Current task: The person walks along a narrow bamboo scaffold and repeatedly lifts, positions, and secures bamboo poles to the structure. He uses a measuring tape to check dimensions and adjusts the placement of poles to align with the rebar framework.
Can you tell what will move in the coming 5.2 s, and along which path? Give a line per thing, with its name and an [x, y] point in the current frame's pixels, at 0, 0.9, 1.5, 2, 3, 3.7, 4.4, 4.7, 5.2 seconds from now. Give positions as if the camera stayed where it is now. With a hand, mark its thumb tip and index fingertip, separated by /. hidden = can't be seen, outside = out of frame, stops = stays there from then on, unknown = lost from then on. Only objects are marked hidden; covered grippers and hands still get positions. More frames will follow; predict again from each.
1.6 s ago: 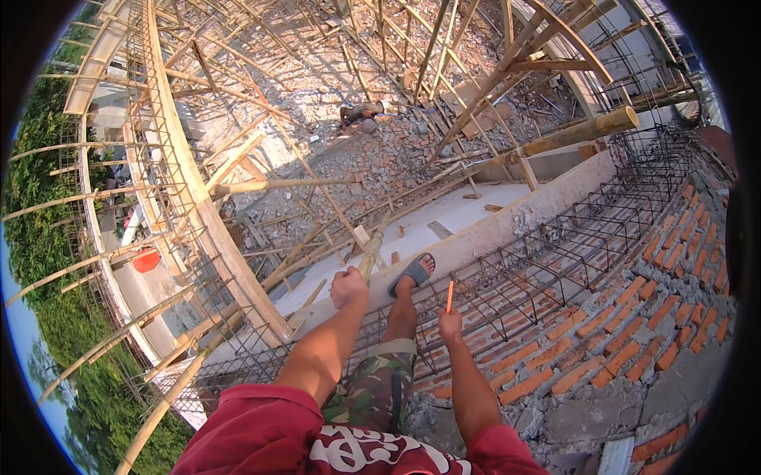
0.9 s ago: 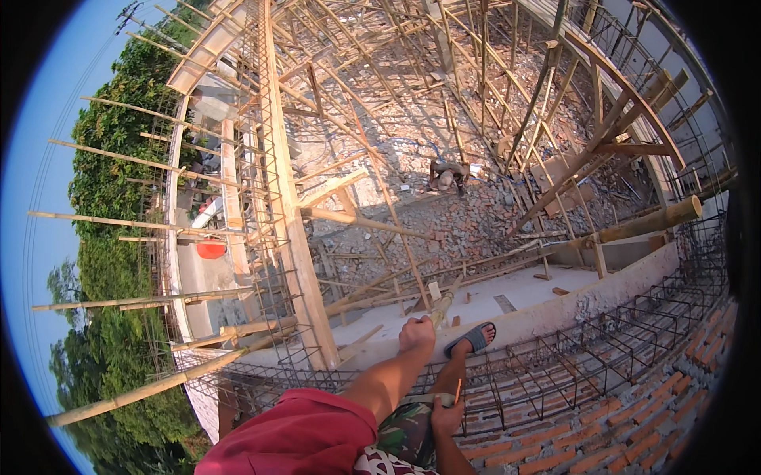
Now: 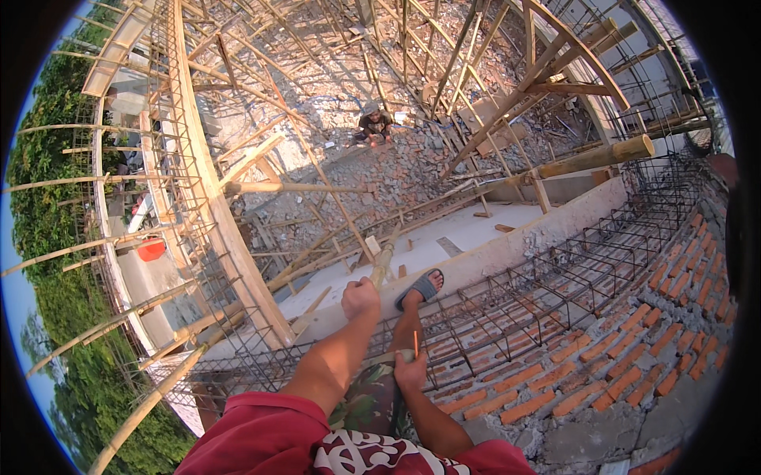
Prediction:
orange pencil: [416, 344] [482, 285] [461, 246] [473, 293] [466, 289] [473, 274] [481, 291] [504, 295] [462, 248]
left hand: [363, 281]/[362, 287] [367, 284]/[349, 286] [369, 275]/[350, 269] [349, 276]/[343, 277] [354, 284]/[349, 288] [348, 287]/[344, 290] [353, 287]/[347, 291] [355, 287]/[351, 291] [358, 290]/[354, 293]
right hand: [399, 354]/[418, 355] [465, 287]/[463, 294] [448, 255]/[445, 259] [462, 297]/[454, 297] [465, 278]/[457, 279] [478, 267]/[474, 271] [483, 295]/[483, 295] [498, 310]/[502, 307] [462, 261]/[465, 258]

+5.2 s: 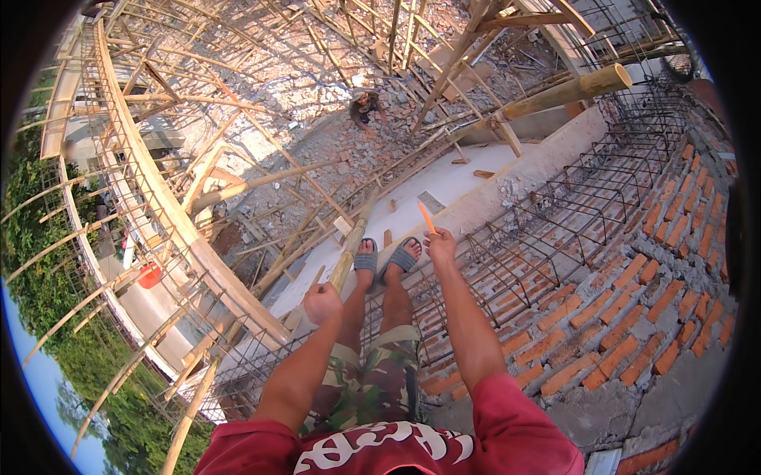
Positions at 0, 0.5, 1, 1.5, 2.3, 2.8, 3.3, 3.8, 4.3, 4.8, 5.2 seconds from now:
orange pencil: [427, 217] [376, 124] hidden hidden hidden hidden hidden hidden hidden hidden hidden
left hand: [325, 285]/[323, 288] [326, 285]/[324, 287] [327, 286]/[326, 288] [325, 287]/[323, 289] [324, 288]/[322, 291] [320, 285]/[317, 290] [316, 283]/[313, 286] [309, 283]/[304, 286] [305, 284]/[300, 288] [317, 282]/[300, 281] [296, 285]/[285, 287]
right hand: [428, 231]/[432, 226] [427, 222]/[431, 219] [486, 289]/[495, 285] [483, 289]/[498, 295] [494, 280]/[489, 288] [490, 279]/[486, 289] [490, 282]/[487, 289] [486, 282]/[483, 289] stops

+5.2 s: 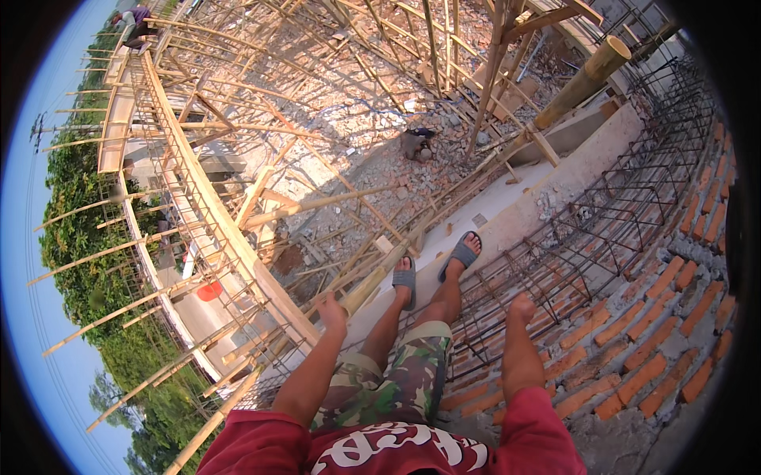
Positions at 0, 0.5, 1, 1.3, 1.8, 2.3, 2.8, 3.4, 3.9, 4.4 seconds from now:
left hand: [326, 293]/[318, 296] [323, 290]/[331, 291] [324, 283]/[329, 286] [320, 284]/[325, 288] [483, 115]/[465, 93] [608, 46]/[594, 34] [604, 48]/[596, 35] [595, 55]/[594, 43] [596, 62]/[597, 51] [590, 69]/[591, 58]
right hand: [520, 292]/[516, 304] [514, 290]/[508, 301] [513, 293]/[508, 303] [512, 292]/[507, 303] [509, 291]/[501, 304] [502, 296]/[493, 306] [499, 299]/[492, 311] [525, 271]/[518, 285] [651, 164]/[654, 174] [647, 171]/[645, 179]

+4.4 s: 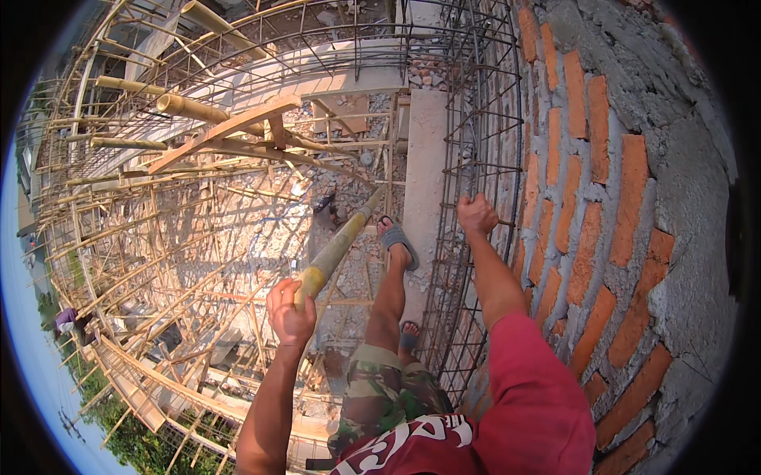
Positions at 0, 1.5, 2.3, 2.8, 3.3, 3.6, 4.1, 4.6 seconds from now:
left hand: [307, 297]/[299, 284] [320, 316]/[309, 304] [279, 252]/[255, 240] [154, 126]/[159, 142] [164, 130]/[171, 145] [168, 125]/[177, 134] [176, 128]/[185, 133] [190, 126]/[198, 129]
right hand: [470, 200]/[477, 204] [474, 213]/[484, 217] [308, 49]/[334, 51] [320, 53]/[336, 52] [335, 56]/[348, 58] [348, 58]/[358, 59] [366, 67]/[376, 67] outside

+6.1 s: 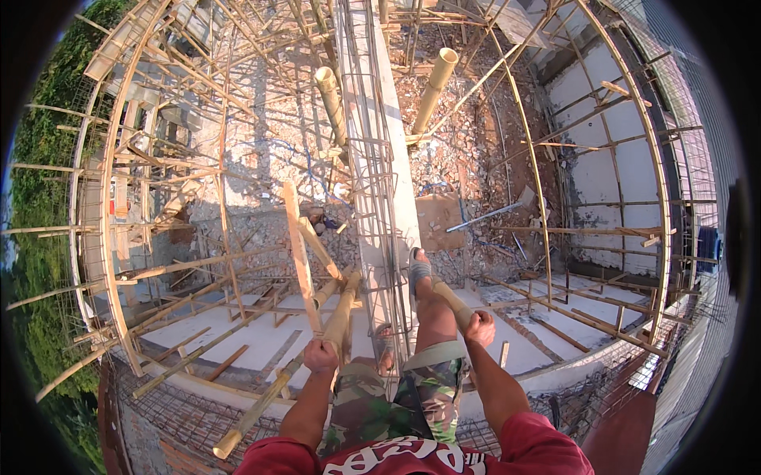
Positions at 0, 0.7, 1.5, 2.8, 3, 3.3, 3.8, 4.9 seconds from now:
left hand: [323, 343]/[323, 347] [316, 353]/[312, 357] [305, 112]/[285, 113] [315, 94]/[314, 106] [315, 94]/[317, 105] [315, 98]/[315, 108] [317, 110]/[317, 118] [324, 118]/[323, 123]
right hand: [474, 314]/[474, 313] [470, 328]/[478, 323] [435, 63]/[438, 69] [442, 80]/[443, 81] [442, 81]/[443, 83] [442, 82]/[444, 85] [443, 88]/[445, 89] [458, 107]/[453, 102]

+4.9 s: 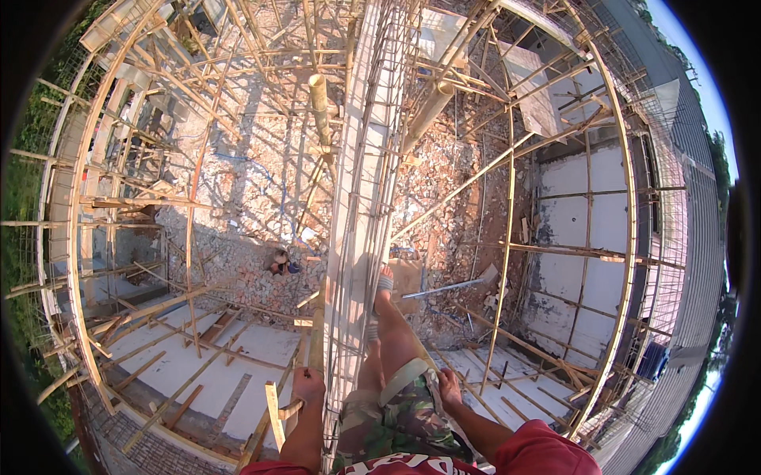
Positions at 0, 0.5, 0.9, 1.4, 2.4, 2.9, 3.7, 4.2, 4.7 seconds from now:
left hand: [310, 368]/[309, 370] [311, 378]/[309, 380] [304, 351]/[296, 350] [296, 98]/[298, 109] [298, 116]/[299, 129] [297, 113]/[296, 128] [293, 128]/[293, 140] [293, 145]/[289, 159] [311, 141]/[307, 151]
right hand: [436, 386]/[435, 376] [448, 136]/[470, 126] [430, 89]/[439, 92] [431, 102]/[437, 110] [436, 121]/[439, 124] [432, 120]/[436, 126] [429, 129]/[432, 131] [432, 141]/[434, 141] [439, 143]/[441, 137]

